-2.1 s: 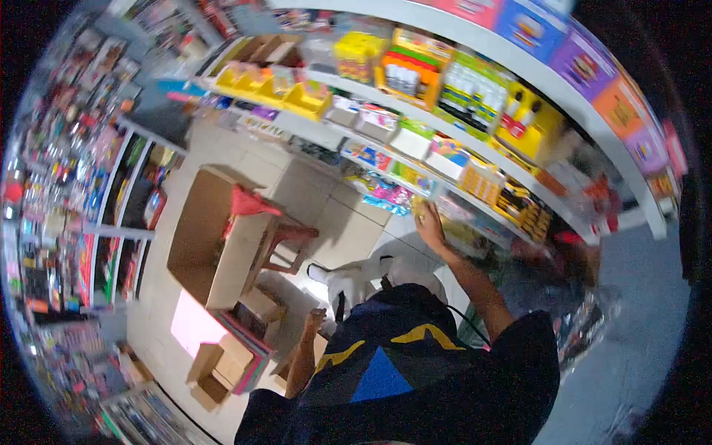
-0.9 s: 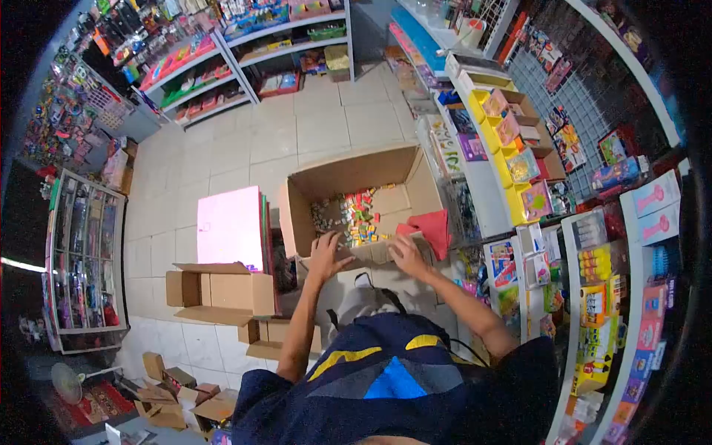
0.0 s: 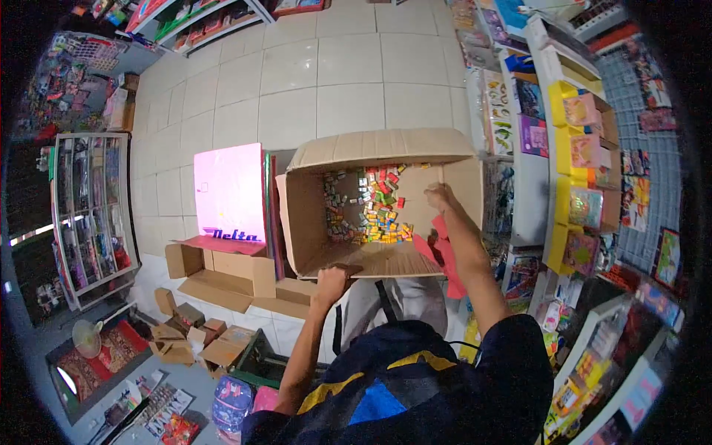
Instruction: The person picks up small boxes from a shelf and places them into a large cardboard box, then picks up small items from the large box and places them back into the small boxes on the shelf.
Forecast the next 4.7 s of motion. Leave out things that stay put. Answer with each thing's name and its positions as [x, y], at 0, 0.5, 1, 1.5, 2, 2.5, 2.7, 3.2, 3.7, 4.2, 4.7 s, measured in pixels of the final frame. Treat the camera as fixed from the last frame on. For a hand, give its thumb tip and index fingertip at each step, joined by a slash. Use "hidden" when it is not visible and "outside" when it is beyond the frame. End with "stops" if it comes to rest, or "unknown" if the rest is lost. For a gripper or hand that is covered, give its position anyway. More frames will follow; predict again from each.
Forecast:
small orange-yellow erasers: hidden hidden [418, 174] [374, 200] [337, 253] [348, 283] [348, 295] [369, 309] [398, 325] [466, 356] [498, 400]
left hand: [351, 280]/[353, 271] [347, 280]/[355, 267] [348, 277]/[356, 264] [357, 264]/[349, 245] [339, 261]/[341, 249] [350, 299]/[348, 284] [350, 308]/[347, 294] [368, 319]/[370, 306] [399, 328]/[403, 319] [463, 356]/[465, 350] [499, 398]/[496, 394]
right hand: [425, 194]/[428, 192] [413, 173]/[420, 169] [410, 172]/[420, 166] [370, 215]/[376, 187] [342, 281]/[334, 243] [356, 287]/[353, 265] [361, 301]/[358, 277] [380, 315]/[378, 301] [400, 345]/[406, 328] [460, 370]/[474, 360] [490, 406]/[503, 400]

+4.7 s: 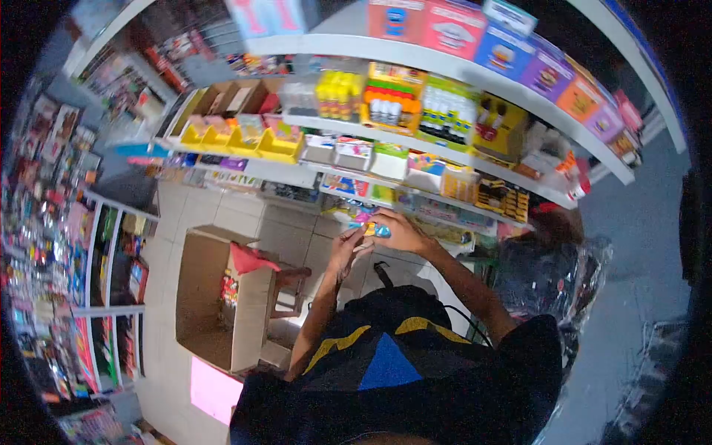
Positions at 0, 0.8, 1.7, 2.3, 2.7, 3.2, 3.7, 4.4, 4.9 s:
small orange-yellow erasers: [370, 229] [461, 181] [465, 181] [462, 187] [458, 189] hidden hidden hidden hidden
left hand: [362, 229]/[367, 231] [349, 268]/[348, 269] [337, 319]/[337, 321] [336, 320]/[335, 322] [337, 323]/[336, 326] [334, 323]/[333, 326] [298, 332]/[290, 332] [242, 345]/[226, 342] [239, 344]/[237, 340]
right hand: [373, 241]/[372, 222] [456, 184]/[460, 177] [455, 188]/[462, 182] [456, 197]/[454, 188] [455, 198]/[453, 190] [451, 199]/[453, 186] [385, 237]/[383, 235] [260, 246]/[256, 234] [225, 266]/[221, 265]

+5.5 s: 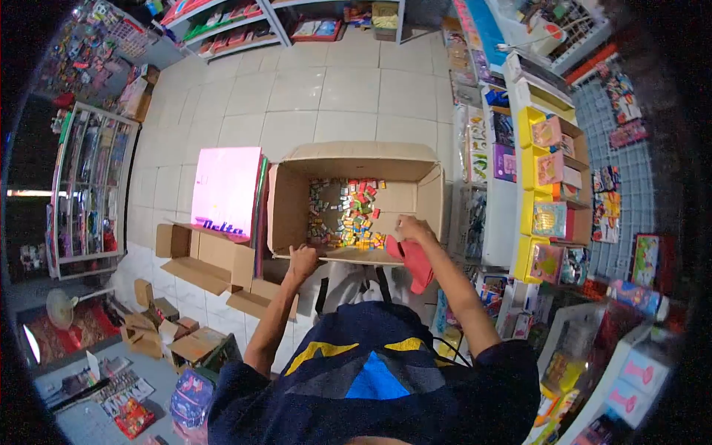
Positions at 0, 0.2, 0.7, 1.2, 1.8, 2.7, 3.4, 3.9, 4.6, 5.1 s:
small eraser: hidden hidden [382, 183] [384, 186] [379, 220] [444, 382] [483, 413] [482, 409] hidden hidden
left hand: [315, 259]/[312, 257] [315, 259]/[317, 258] [315, 258]/[323, 253] [317, 254]/[322, 251] [317, 257]/[316, 256] [323, 264]/[320, 246] [328, 260]/[326, 236] [341, 265]/[334, 234] [339, 267]/[333, 241] [335, 276]/[336, 255]
right hand: [398, 229]/[401, 224] [402, 214]/[401, 208] [386, 190]/[381, 179] [381, 192]/[383, 186] [373, 227]/[376, 223] [441, 380]/[445, 377] [480, 408]/[481, 407] [481, 405]/[486, 408] [484, 411]/[490, 415] [422, 346]/[425, 341]

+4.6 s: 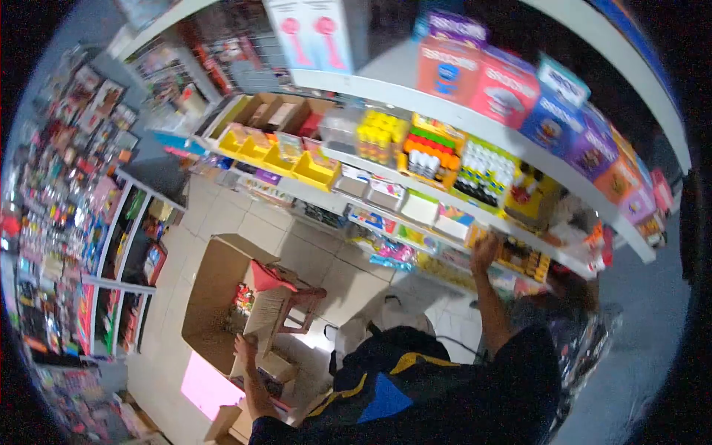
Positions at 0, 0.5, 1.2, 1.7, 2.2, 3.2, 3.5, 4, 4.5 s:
red cloth: [267, 278] [267, 278] [267, 278] [261, 282] [253, 286] [283, 286] [262, 282] [250, 283] [256, 280]
left hand: [256, 339]/[237, 333] [255, 344]/[239, 336] [237, 365]/[236, 366] [239, 361]/[236, 363] [238, 361]/[237, 362] [237, 367]/[236, 367] stops
right hand: [478, 239]/[488, 231] [320, 303]/[312, 299] [267, 300]/[259, 296] [255, 298]/[253, 295] [233, 288]/[241, 284] [276, 287]/[279, 285] [248, 281]/[249, 284] [256, 285]/[242, 278] [242, 299]/[242, 296]

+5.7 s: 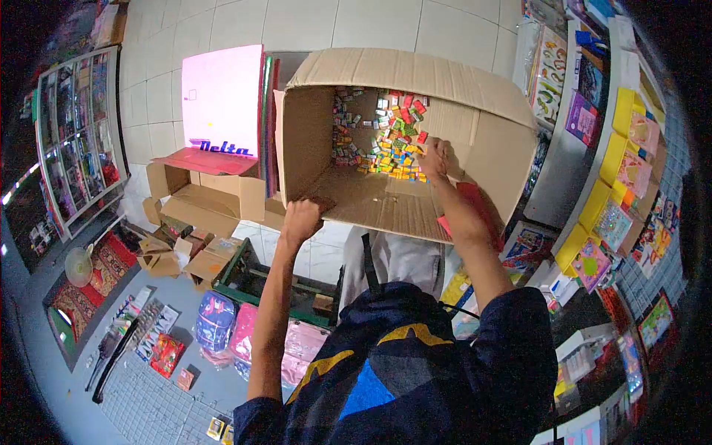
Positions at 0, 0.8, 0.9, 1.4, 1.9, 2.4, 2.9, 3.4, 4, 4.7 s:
small yellow multicolored erasers: hidden hidden hidden [413, 157] [410, 167] [409, 168] [363, 173] [388, 192] [406, 247] [459, 333]
left hand: [317, 219]/[311, 216] [316, 219]/[311, 215] [316, 218]/[311, 215] [317, 217]/[313, 215] [316, 215]/[312, 214] [322, 224]/[318, 214] [362, 181]/[362, 167] [377, 208]/[378, 192] [396, 256]/[399, 241] [457, 332]/[462, 325]
right hand: [421, 155]/[431, 141] [415, 165]/[422, 162] [413, 167]/[419, 164] [408, 154]/[410, 153] [403, 174]/[407, 164] [399, 173]/[406, 167] [369, 182]/[366, 167] [399, 193]/[398, 169] [405, 260]/[413, 241] [449, 340]/[465, 337]

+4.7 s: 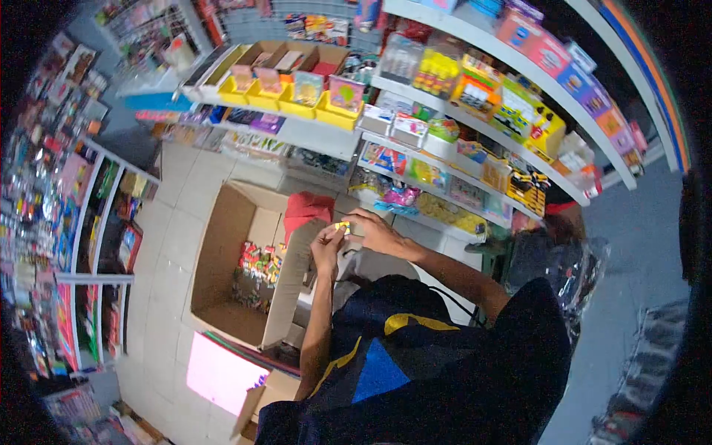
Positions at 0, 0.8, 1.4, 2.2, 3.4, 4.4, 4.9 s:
small yellow multicolored erasers: [343, 227] [461, 176] [464, 156] [461, 158] hidden hidden hidden
left hand: [341, 229]/[340, 225] [401, 196]/[399, 197] [375, 259]/[373, 260] [376, 281]/[373, 283] [313, 312]/[292, 314] [273, 323]/[273, 316] [264, 320]/[264, 311]
right hand: [349, 237]/[345, 220] [457, 182]/[458, 172] [462, 157]/[466, 150] [457, 157]/[462, 154] [355, 226]/[351, 225] [279, 240]/[280, 236] [282, 248]/[284, 240]

